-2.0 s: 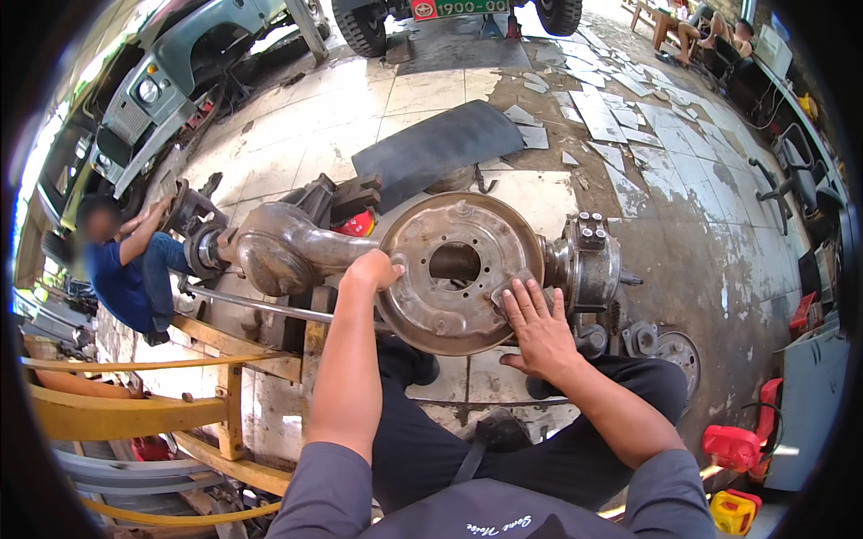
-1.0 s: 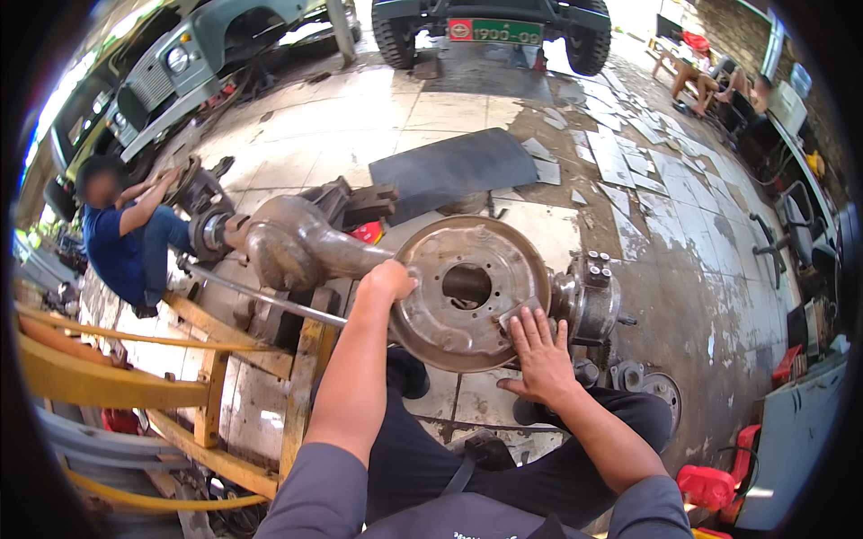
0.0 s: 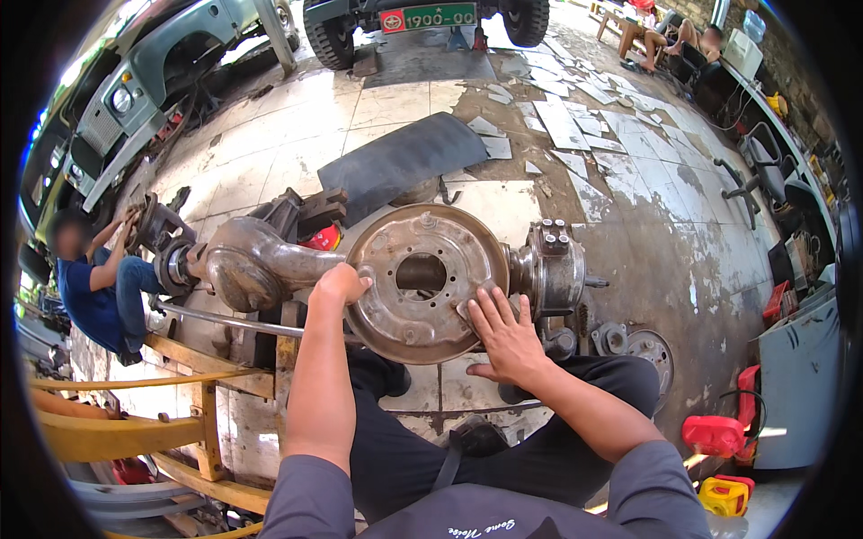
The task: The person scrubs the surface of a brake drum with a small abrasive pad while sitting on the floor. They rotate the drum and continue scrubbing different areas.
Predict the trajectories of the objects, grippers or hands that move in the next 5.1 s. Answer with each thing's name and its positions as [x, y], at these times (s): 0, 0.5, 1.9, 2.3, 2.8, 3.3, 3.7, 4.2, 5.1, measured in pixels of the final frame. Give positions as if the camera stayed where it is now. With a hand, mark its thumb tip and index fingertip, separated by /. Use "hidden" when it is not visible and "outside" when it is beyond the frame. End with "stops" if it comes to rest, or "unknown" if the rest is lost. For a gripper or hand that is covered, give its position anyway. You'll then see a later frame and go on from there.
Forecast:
small abrasive pad: [479, 305] [474, 309] [477, 304] [477, 313] [470, 311] [466, 326] [462, 323] [460, 329] [459, 330]
right hand: [470, 372]/[473, 304] [468, 370]/[471, 301] [478, 376]/[474, 304] [474, 383]/[474, 314] [463, 383]/[467, 315] [455, 388]/[461, 320] [451, 390]/[458, 323] [448, 396]/[454, 333] [443, 395]/[451, 335]

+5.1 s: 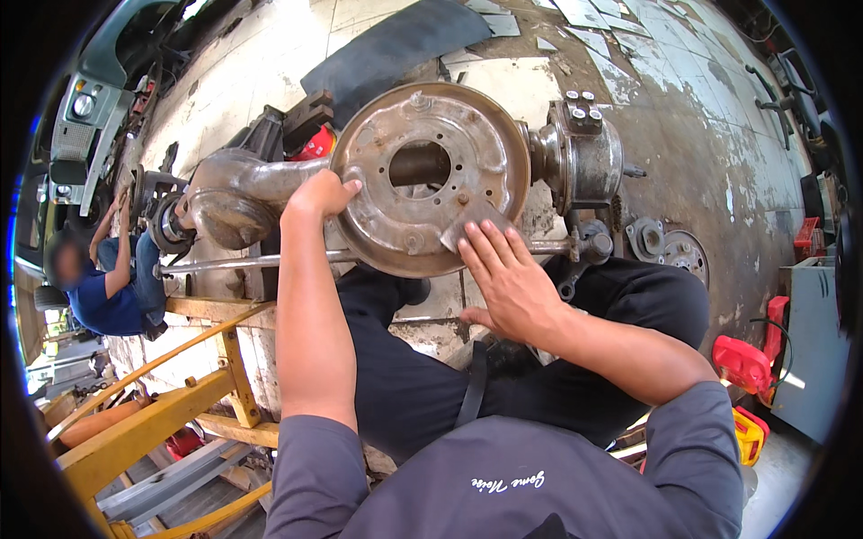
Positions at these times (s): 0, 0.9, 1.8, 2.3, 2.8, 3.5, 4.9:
small abrasive pad: [475, 230] [483, 223] [495, 210] [503, 205] [507, 184] [510, 182] [477, 167]
right hand: [461, 309]/[466, 237] [468, 297]/[474, 227] [483, 280]/[491, 212] [488, 279]/[499, 209] [485, 257]/[504, 190] [480, 243]/[508, 179] [464, 212]/[479, 153]

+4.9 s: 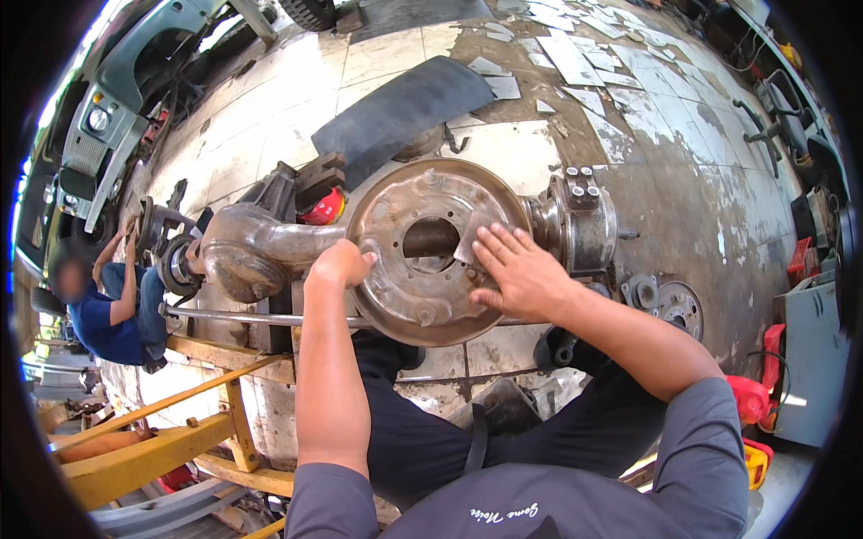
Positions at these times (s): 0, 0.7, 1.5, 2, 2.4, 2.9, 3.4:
small abrasive pad: [484, 241] [504, 231] [501, 231] [495, 229] [502, 225] [506, 225] [510, 225]

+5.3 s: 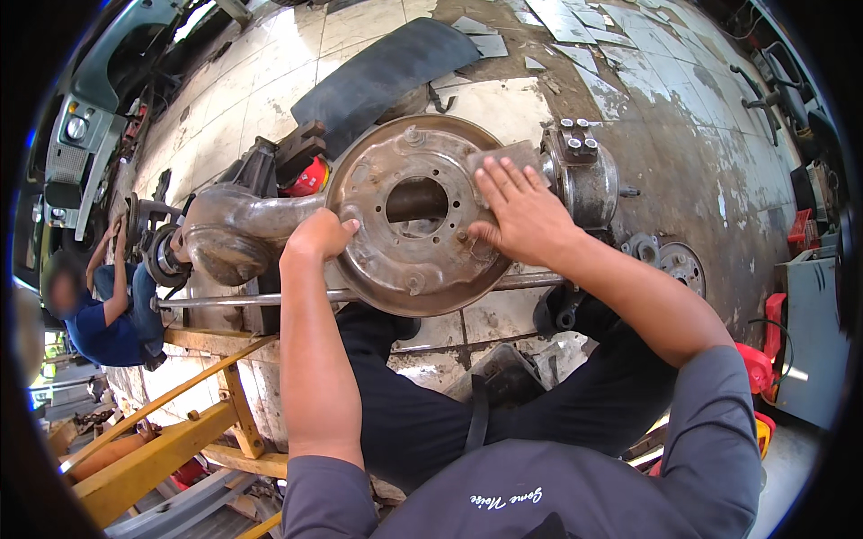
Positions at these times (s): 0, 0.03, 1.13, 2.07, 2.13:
small abrasive pad: [504, 170] [507, 168] [487, 190] [502, 181] [501, 179]
right hand: [467, 231]/[483, 172] [468, 224]/[486, 166] [458, 246]/[465, 187] [467, 240]/[468, 186] [468, 231]/[470, 179]

